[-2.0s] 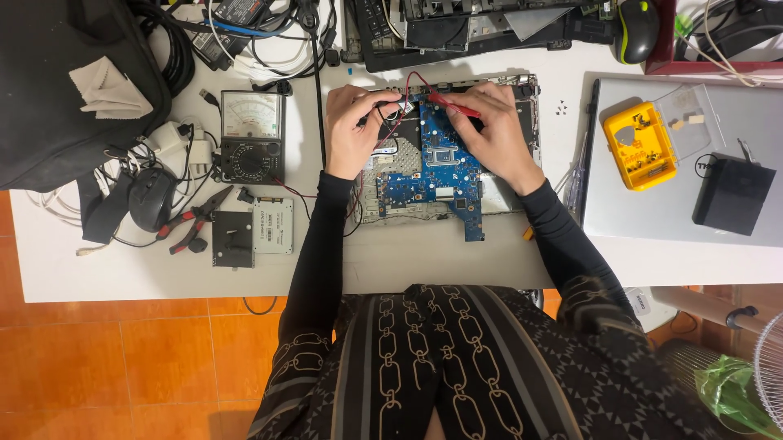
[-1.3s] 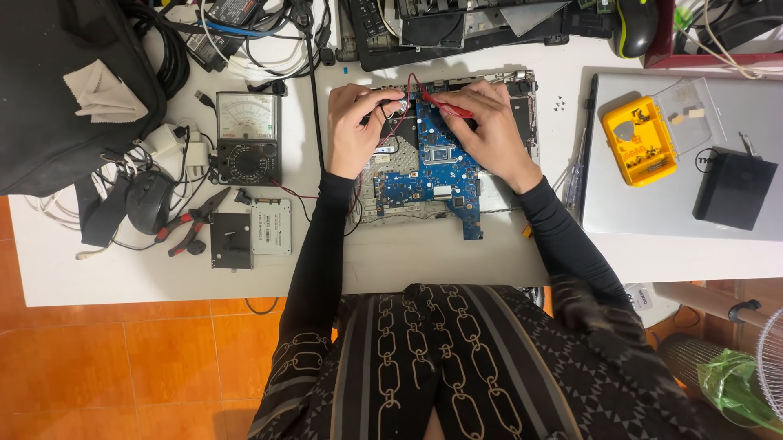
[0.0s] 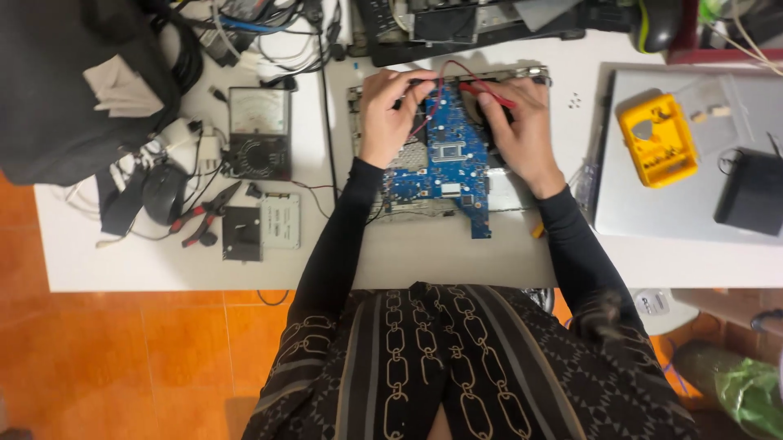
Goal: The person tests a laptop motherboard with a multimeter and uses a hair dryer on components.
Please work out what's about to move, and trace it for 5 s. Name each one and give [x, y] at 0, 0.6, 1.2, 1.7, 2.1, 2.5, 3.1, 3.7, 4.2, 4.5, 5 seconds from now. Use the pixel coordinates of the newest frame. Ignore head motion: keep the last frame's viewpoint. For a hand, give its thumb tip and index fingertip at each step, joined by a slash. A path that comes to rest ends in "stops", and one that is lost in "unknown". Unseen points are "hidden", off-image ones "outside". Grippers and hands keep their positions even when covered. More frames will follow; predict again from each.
red multimeter probe: [487, 95] [487, 94] [552, 101] [502, 145] [490, 148] [482, 149] [467, 161] stops
black multimeter probe: [414, 84] [411, 85] [402, 95] [408, 121] [404, 119] [406, 123] [410, 128] stops
left hand: [431, 83]/[430, 70] [431, 85]/[430, 71] [418, 93]/[420, 84] [422, 130]/[424, 118] [419, 126]/[419, 119] [421, 129]/[423, 121] [424, 132]/[424, 122] [427, 135]/[426, 127] stops
right hand: [480, 100]/[476, 84] [481, 99]/[479, 83] [550, 96]/[540, 87] [500, 138]/[490, 145] [487, 146]/[479, 145] [475, 151]/[470, 146] [458, 165]/[457, 154] stops

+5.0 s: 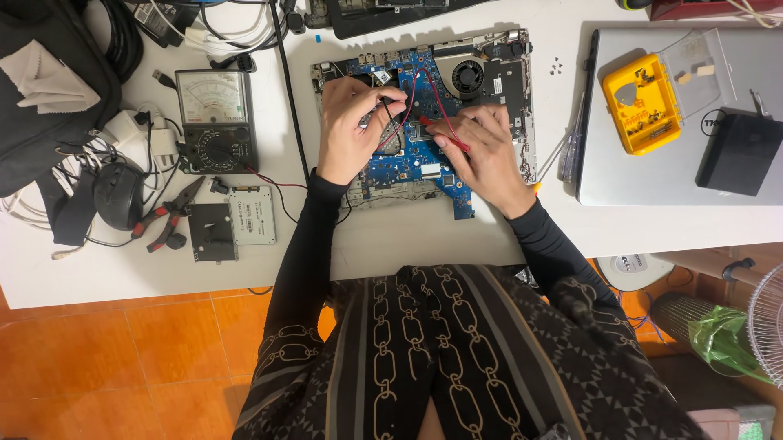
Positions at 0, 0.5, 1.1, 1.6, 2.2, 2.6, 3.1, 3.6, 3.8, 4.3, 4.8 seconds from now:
red multimeter probe: [445, 134] [454, 131] [447, 136] [444, 139] [449, 139] [448, 138] [446, 142] [446, 143] [447, 143] [478, 124] [468, 130]
right hand: [435, 141]/[434, 129] [444, 137]/[442, 125] [439, 142]/[437, 128] [438, 140]/[435, 133] [441, 141]/[439, 134] [440, 142]/[438, 133] [436, 147]/[435, 138] [438, 147]/[436, 140] [438, 147]/[436, 140] [473, 121]/[465, 122] [462, 126]/[456, 130]

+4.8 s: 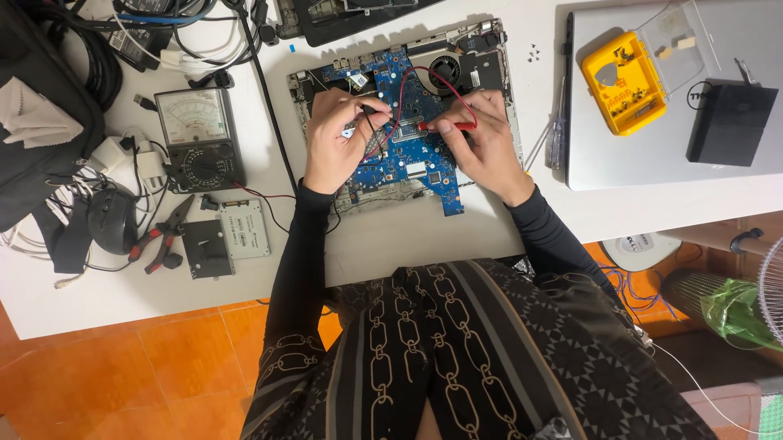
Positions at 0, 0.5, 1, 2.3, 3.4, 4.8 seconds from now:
red multimeter probe: [447, 126] [443, 129] [441, 131] [496, 104] [483, 119] [400, 185]
black multimeter probe: [367, 110] [370, 113] [371, 113] [406, 87] [361, 98] [339, 143]
left hand: [385, 116]/[383, 106] [385, 118]/[383, 113] [388, 117]/[384, 113] [424, 90]/[422, 82] [379, 103]/[380, 91] [353, 154]/[347, 148]
right hand: [440, 123]/[435, 127] [435, 128]/[431, 130] [433, 129]/[432, 131] [495, 96]/[484, 107] [480, 110]/[469, 119] [393, 191]/[387, 181]

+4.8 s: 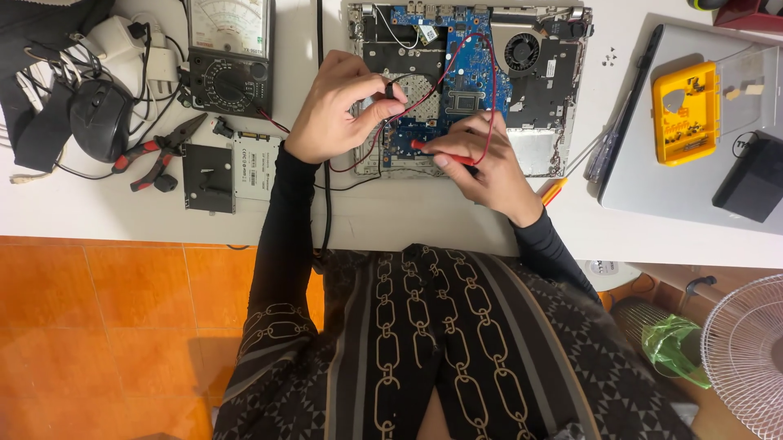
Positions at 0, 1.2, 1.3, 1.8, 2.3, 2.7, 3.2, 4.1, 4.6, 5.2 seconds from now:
red multimeter probe: [443, 154] [435, 165] [436, 165] [512, 150] [517, 148] [510, 151] [509, 152] [516, 147] [519, 138] [519, 133]
black multimeter probe: [389, 92] [387, 90] [388, 89] [400, 107] [434, 129] [440, 137] stops
left hand: [403, 107]/[397, 99] [403, 106]/[397, 96] [404, 106]/[398, 95] [421, 119]/[417, 108] [449, 144]/[451, 125] [451, 154]/[453, 136] [451, 160]/[452, 143] stops
right hand: [434, 158]/[430, 147] [427, 172]/[424, 163] [427, 172]/[424, 162] [510, 145]/[498, 148] [516, 140]/[504, 149] [505, 144]/[497, 152] [502, 147]/[496, 155] [513, 138]/[502, 148] [520, 127]/[504, 141] [522, 124]/[506, 136]

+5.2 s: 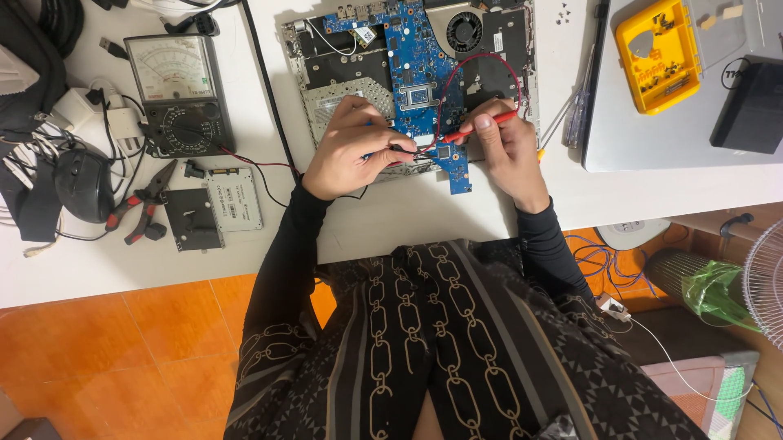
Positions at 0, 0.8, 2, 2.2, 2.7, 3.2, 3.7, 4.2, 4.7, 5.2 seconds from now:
red multimeter probe: [480, 126] [476, 132] [470, 146] [469, 146] [469, 147] [471, 140] [523, 122] [494, 152] [484, 151] [482, 161]
black multimeter probe: [396, 148] [395, 141] [398, 158] [397, 156] [395, 153] [396, 146] [381, 137] [399, 121] [404, 133] [409, 142]
left hand: [413, 164]/[411, 149] [409, 154]/[407, 139] [410, 167]/[409, 156] [409, 167]/[408, 155] [407, 164]/[407, 148] [409, 156]/[408, 144] [398, 145]/[399, 138] [412, 133]/[413, 119] [417, 149]/[415, 129] [417, 159]/[418, 138]
right hand: [479, 117]/[468, 130] [470, 123]/[459, 137] [468, 140]/[462, 146] [466, 141]/[461, 148] [466, 143]/[460, 148] [468, 139]/[463, 143] [532, 116]/[506, 119] [500, 149]/[485, 153] [478, 149]/[468, 150] [476, 158]/[468, 159]

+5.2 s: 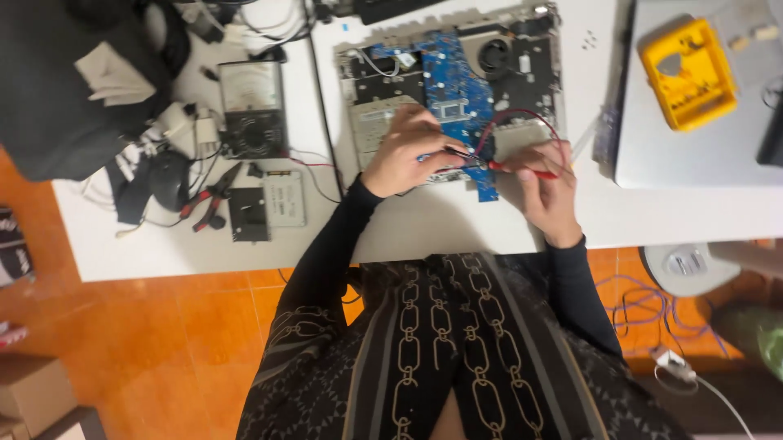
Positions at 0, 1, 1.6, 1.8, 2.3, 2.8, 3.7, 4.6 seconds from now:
black multimeter probe: [454, 153] [449, 155] [454, 133] [456, 126] [459, 138] [456, 141] [458, 144] [465, 151]
left hand: [461, 168]/[463, 149] [459, 167]/[459, 153] [463, 144]/[467, 130] [466, 134]/[468, 122] [468, 145]/[471, 132] [464, 154]/[469, 141] [469, 153]/[473, 138] [473, 166]/[477, 150]
right hand: [518, 167]/[510, 171] [512, 166]/[505, 168] [536, 159]/[526, 156] [527, 163]/[518, 159] [521, 164]/[514, 160] [511, 165]/[507, 158] [541, 159]/[524, 166] [525, 166]/[519, 171]

